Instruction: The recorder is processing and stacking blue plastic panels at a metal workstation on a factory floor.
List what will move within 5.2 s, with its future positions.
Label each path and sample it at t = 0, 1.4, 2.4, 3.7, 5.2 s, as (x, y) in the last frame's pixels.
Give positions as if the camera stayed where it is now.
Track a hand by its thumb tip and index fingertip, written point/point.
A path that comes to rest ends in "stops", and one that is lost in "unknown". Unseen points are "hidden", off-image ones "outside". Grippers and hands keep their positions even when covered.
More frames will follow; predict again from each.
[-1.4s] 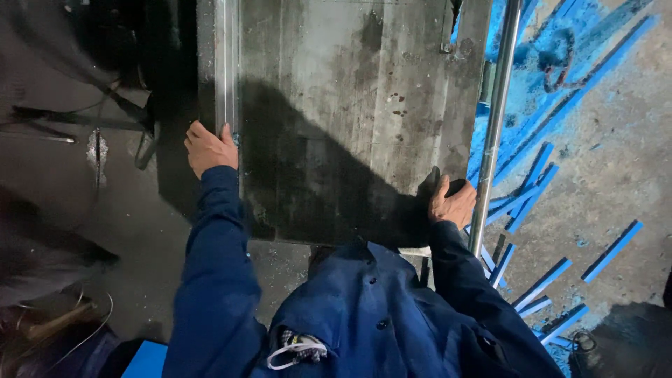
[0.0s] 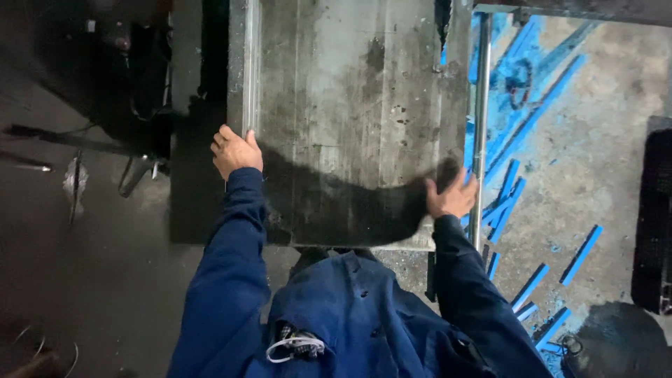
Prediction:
left hand: (251, 130)/(222, 128) (332, 202)/(328, 157) (331, 201)/(330, 153) stops
right hand: (425, 180)/(463, 166) (361, 198)/(375, 155) (361, 196)/(376, 152) (361, 194)/(377, 149) (358, 193)/(373, 148)

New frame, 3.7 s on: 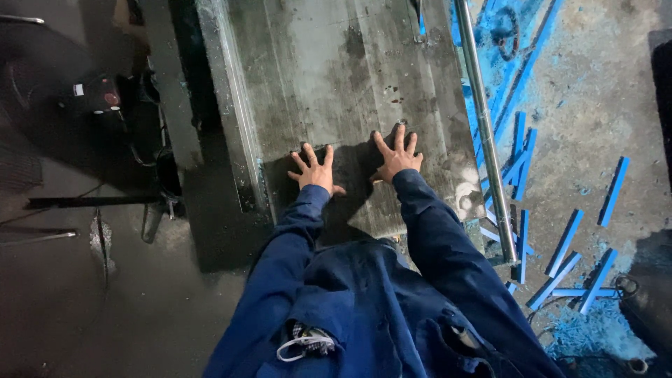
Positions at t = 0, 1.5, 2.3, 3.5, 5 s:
left hand: (343, 193)/(329, 146) (342, 195)/(326, 147) (338, 193)/(323, 146) (342, 145)/(324, 119) (330, 61)/(303, 31)

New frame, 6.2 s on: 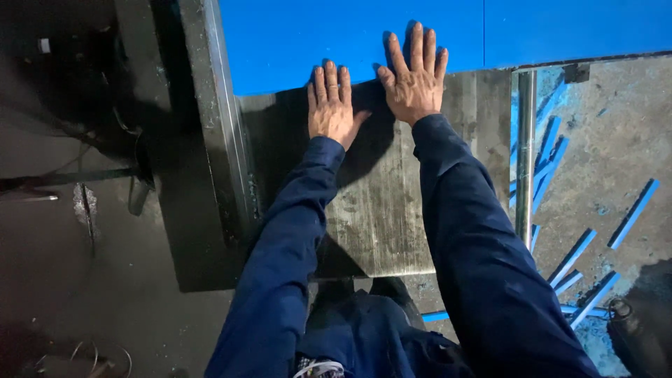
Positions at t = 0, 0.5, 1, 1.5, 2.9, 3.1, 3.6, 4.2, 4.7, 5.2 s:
blue plastic panel: (352, 34) (363, 19) (388, 2) (407, 48) (351, 365) (384, 328) (491, 63) outside hidden hidden
left hand: (367, 112)/(342, 66) (367, 114)/(341, 65) (365, 124)/(341, 75) (366, 155)/(341, 110) (246, 155)/(217, 156) (252, 150)/(227, 145) (280, 136)/(252, 146) (421, 19)/(411, 16) (316, 76)/(317, 79) (160, 85)/(171, 94)
right hand: (379, 69)/(392, 33) (381, 67)/(394, 33) (382, 81)/(393, 46) (380, 117)/(391, 81) (441, 240)/(447, 241) (450, 231)/(458, 229) (476, 186)/(480, 188) (526, 80)/(549, 86) (443, 165)/(461, 157) (458, 146)/(459, 150)

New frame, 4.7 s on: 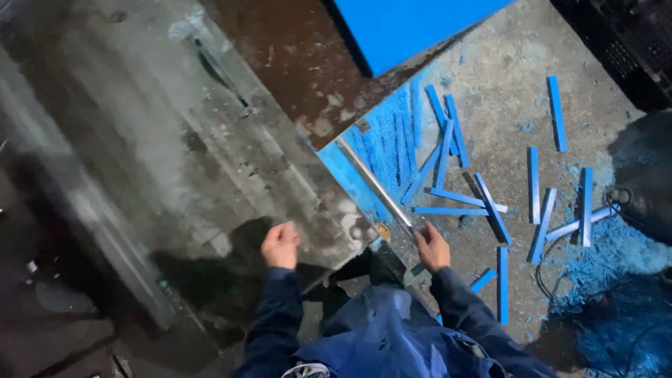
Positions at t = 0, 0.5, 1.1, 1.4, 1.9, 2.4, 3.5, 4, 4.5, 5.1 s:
left hand: (289, 225)/(290, 224) (187, 304)/(197, 302) (218, 301)/(197, 298) (203, 265)/(176, 267) (205, 260)/(186, 266) (204, 258)/(186, 265) (204, 258)/(185, 266) (202, 273)/(183, 283) (204, 270)/(185, 279) (205, 267)/(185, 276)
right hand: (416, 232)/(426, 217) (412, 226)/(416, 226) (394, 244)/(399, 221) (390, 245)/(392, 221) (388, 246)/(389, 222) (383, 244)/(390, 225) (384, 246)/(388, 220) (385, 253)/(387, 227) stops

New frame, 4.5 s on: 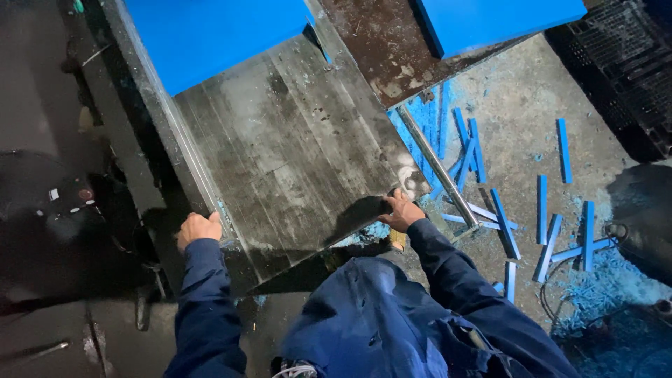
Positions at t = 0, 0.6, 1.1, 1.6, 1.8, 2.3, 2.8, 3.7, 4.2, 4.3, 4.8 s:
blue plastic panel: (210, 34) (210, 34) (210, 34) (210, 34) (210, 34) (259, 88) (271, 82) (289, 126) (341, 189) (350, 196) (355, 182)
left hand: (217, 214)/(198, 222) (218, 213)/(199, 221) (260, 202)/(239, 192) (297, 155)/(279, 145) (283, 134)/(263, 122) (281, 130)/(258, 112) (293, 129)/(270, 111) (324, 188)/(293, 171) (344, 285)/(330, 264) (329, 288)/(304, 273) (297, 285)/(282, 294)
right hand: (380, 220)/(382, 199) (382, 220)/(384, 201) (383, 226)/(382, 206) (394, 226)/(392, 202) (398, 223)/(397, 200) (374, 185)/(376, 168) (291, 102)/(290, 79) (320, 159)/(318, 140) (389, 227)/(392, 205) (409, 222)/(423, 200) (435, 177)/(442, 179)

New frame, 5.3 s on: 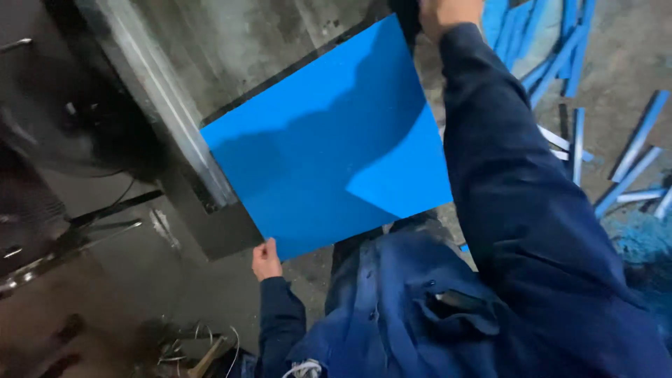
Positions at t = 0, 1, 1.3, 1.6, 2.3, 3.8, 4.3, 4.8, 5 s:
blue plastic panel: (334, 145) (294, 99) outside outside outside outside outside hidden hidden
left hand: (274, 239)/(269, 243) (233, 198)/(251, 196) (247, 142)/(255, 168) (311, 33)/(319, 55) outside (288, 193)/(289, 172) (251, 223)/(252, 216) (259, 190)/(260, 187) (264, 194)/(265, 187)

